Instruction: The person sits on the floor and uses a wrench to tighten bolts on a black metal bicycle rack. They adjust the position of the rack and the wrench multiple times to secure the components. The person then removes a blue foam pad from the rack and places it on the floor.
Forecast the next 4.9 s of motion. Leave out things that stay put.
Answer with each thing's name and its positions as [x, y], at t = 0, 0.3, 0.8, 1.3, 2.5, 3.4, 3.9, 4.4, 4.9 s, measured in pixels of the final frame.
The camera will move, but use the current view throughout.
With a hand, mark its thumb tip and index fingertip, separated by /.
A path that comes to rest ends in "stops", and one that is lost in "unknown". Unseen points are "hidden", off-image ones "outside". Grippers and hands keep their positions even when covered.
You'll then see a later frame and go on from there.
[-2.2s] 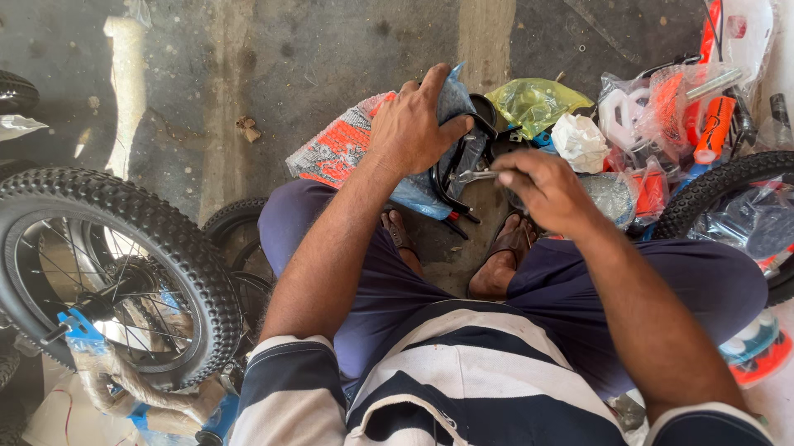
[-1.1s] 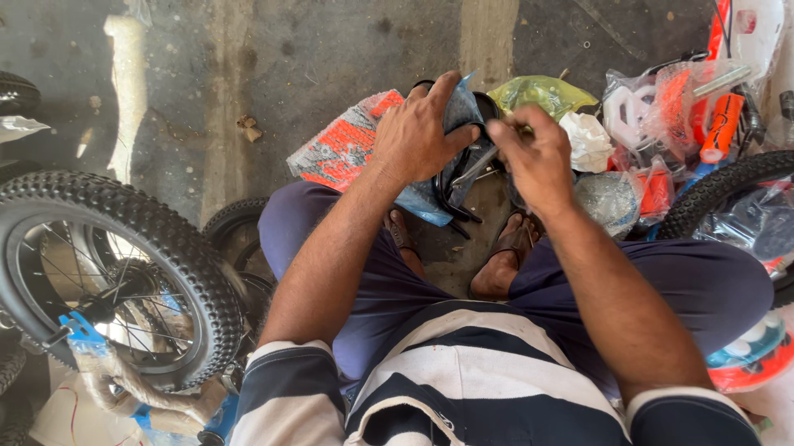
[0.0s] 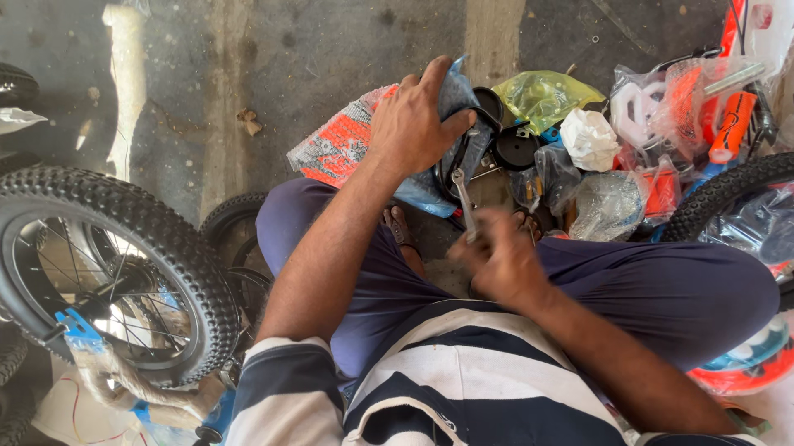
silver combination wrench: [465, 204] [475, 159] [458, 206] [463, 215] [477, 199] [477, 188] [475, 196] [473, 179] [492, 151]
left hand: [470, 119]/[442, 57] [477, 128]/[457, 62] [474, 126]/[449, 62] [472, 134]/[453, 67] [479, 141]/[462, 72] [478, 142]/[464, 74] [477, 135]/[461, 69] [474, 126]/[457, 62] [474, 143]/[459, 76]
right hand: [453, 246]/[473, 218] [467, 143]/[472, 148] [453, 234]/[465, 219] [471, 211]/[462, 209] [477, 202]/[477, 204] [481, 190]/[484, 185] [476, 200]/[473, 203] [475, 185]/[478, 186] [495, 148]/[503, 145]

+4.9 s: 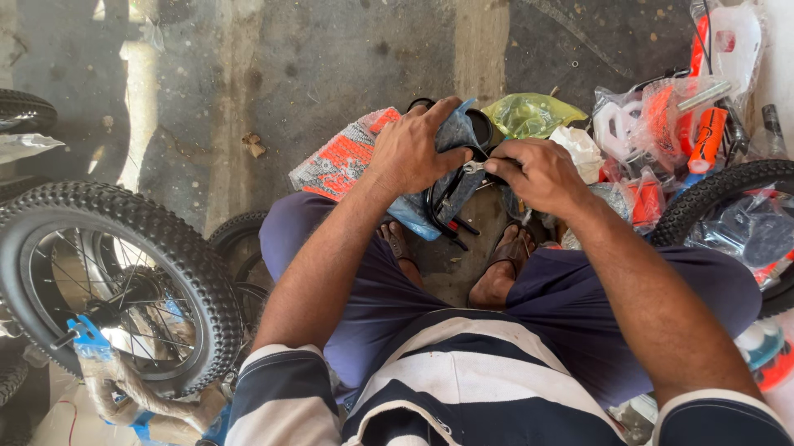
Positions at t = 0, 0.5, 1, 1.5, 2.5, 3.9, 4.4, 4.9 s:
black metal bicycle rack with blue plastic-wrapped pad: [447, 177] [445, 175] [450, 181] [445, 177] [451, 183] [317, 221] [351, 244] [370, 246]
silver combination wrench: [485, 167] [486, 178] [488, 168] [480, 185] [483, 172] [470, 221] [472, 243] hidden
left hand: [467, 160]/[452, 98] [462, 150]/[443, 89] [470, 161]/[459, 98] [463, 155]/[446, 93] [466, 164]/[455, 103] [210, 247]/[181, 177] [241, 294]/[224, 237] [368, 256]/[311, 210]
right hand: [487, 165]/[495, 162] [483, 178]/[484, 185] [485, 170]/[496, 162] [475, 187]/[475, 202] [490, 172]/[502, 169] [468, 219]/[474, 213] [471, 190]/[474, 159] [441, 228]/[437, 186]

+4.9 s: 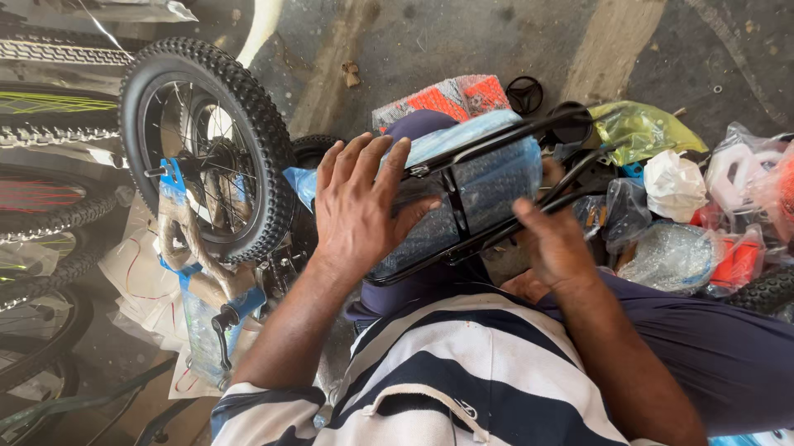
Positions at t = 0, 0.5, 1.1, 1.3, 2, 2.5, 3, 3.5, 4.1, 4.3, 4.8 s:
black metal bicycle rack with blue plastic-wrapped pad: [440, 196] [441, 189] [434, 162] [428, 164] [438, 186] [440, 188] [431, 186] [439, 187] [433, 197] [431, 197] [431, 213]
left hand: [438, 203]/[401, 138] [448, 221]/[393, 142] [442, 200]/[420, 117] [431, 254]/[411, 207] [384, 251]/[375, 226] [384, 248]/[373, 226] [380, 245]/[371, 219] [365, 233]/[366, 213] [369, 244]/[366, 219] [370, 244]/[364, 216] [446, 238]/[454, 169]
right hand: [517, 204]/[524, 163] [499, 205]/[511, 172] [510, 201]/[501, 181] [515, 200]/[506, 191] [501, 239]/[499, 222] [504, 240]/[500, 225] [519, 179]/[533, 135] [529, 188]/[536, 158] [486, 189]/[495, 158] [475, 187]/[483, 155] [456, 200]/[451, 172]

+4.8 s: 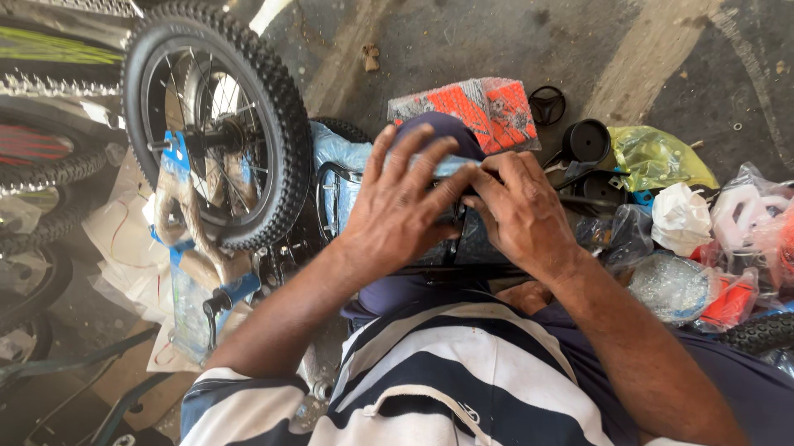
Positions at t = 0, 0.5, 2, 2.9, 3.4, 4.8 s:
black metal bicycle rack with blue plastic-wrapped pad: [440, 208] [448, 202] [467, 201] [442, 189] [502, 200] [437, 191]
left hand: [452, 236]/[470, 167] [458, 238]/[455, 149] [442, 212]/[430, 148] [414, 199]/[402, 155] [488, 209]/[488, 149] [438, 224]/[438, 151]
right hand: [467, 199]/[466, 170] [464, 229]/[482, 224] [599, 214]/[611, 214] [591, 366]/[594, 360] [641, 268]/[643, 262] [443, 205]/[469, 197]

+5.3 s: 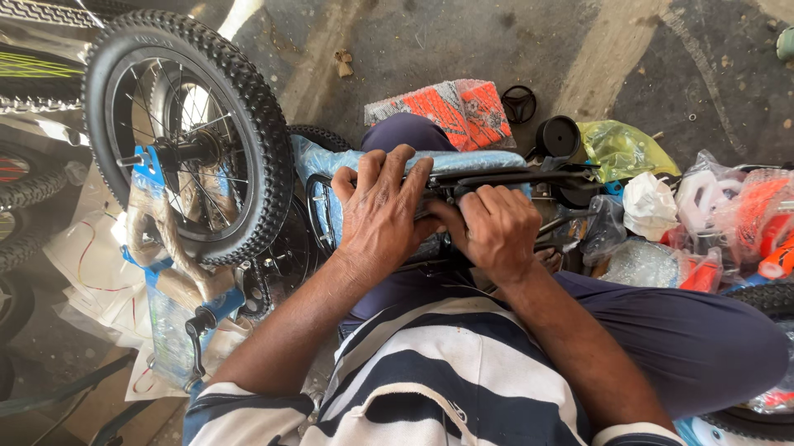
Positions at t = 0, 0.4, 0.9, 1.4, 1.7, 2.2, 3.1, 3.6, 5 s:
black metal bicycle rack with blue plastic-wrapped pad: [428, 198] [429, 200] [425, 198] [427, 201] [427, 198] [427, 195] [432, 215] [465, 201] [415, 206]
left hand: [437, 231]/[427, 158] [438, 231]/[427, 160] [432, 233]/[424, 160] [430, 224]/[426, 156] [430, 221]/[426, 152] [432, 224]/[428, 155] [420, 232]/[395, 168] [445, 220]/[438, 143] [434, 211]/[419, 162]
right hand: [430, 202]/[469, 213] [445, 209]/[459, 201] [435, 201]/[463, 205] [455, 200]/[461, 205] [454, 199]/[460, 206] [439, 194]/[461, 207] [573, 338]/[571, 330] [587, 294]/[592, 295] [431, 246]/[449, 249]

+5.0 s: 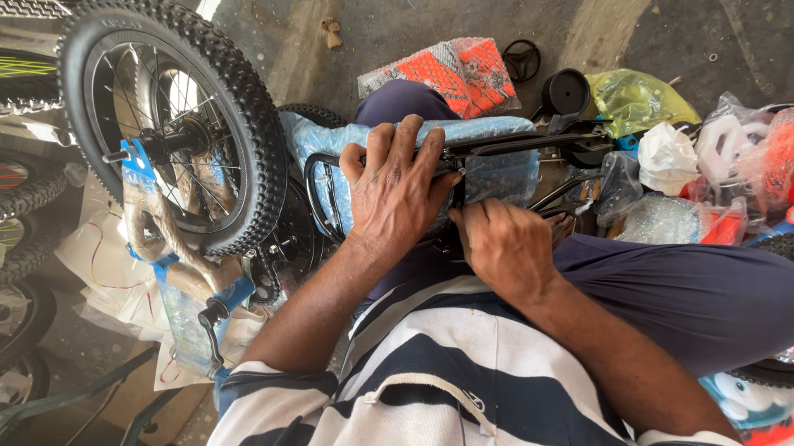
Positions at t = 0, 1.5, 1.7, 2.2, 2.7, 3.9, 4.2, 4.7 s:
black metal bicycle rack with blue plastic-wrapped pad: [434, 180] [435, 182] [434, 183] [430, 180] [428, 179] [417, 173] [427, 184] [428, 179]
left hand: [455, 183]/[437, 132] [451, 184]/[433, 133] [449, 185]/[432, 134] [449, 185]/[432, 133] [445, 187]/[432, 134] [392, 228]/[365, 200] [374, 237]/[372, 210] [375, 230]/[372, 201]
right hand: [453, 220]/[471, 222] [455, 224]/[472, 217] [453, 216]/[468, 218] [453, 214]/[463, 216] [449, 221]/[460, 216] [534, 188]/[538, 154] [516, 201]/[526, 169] [517, 193]/[528, 169]

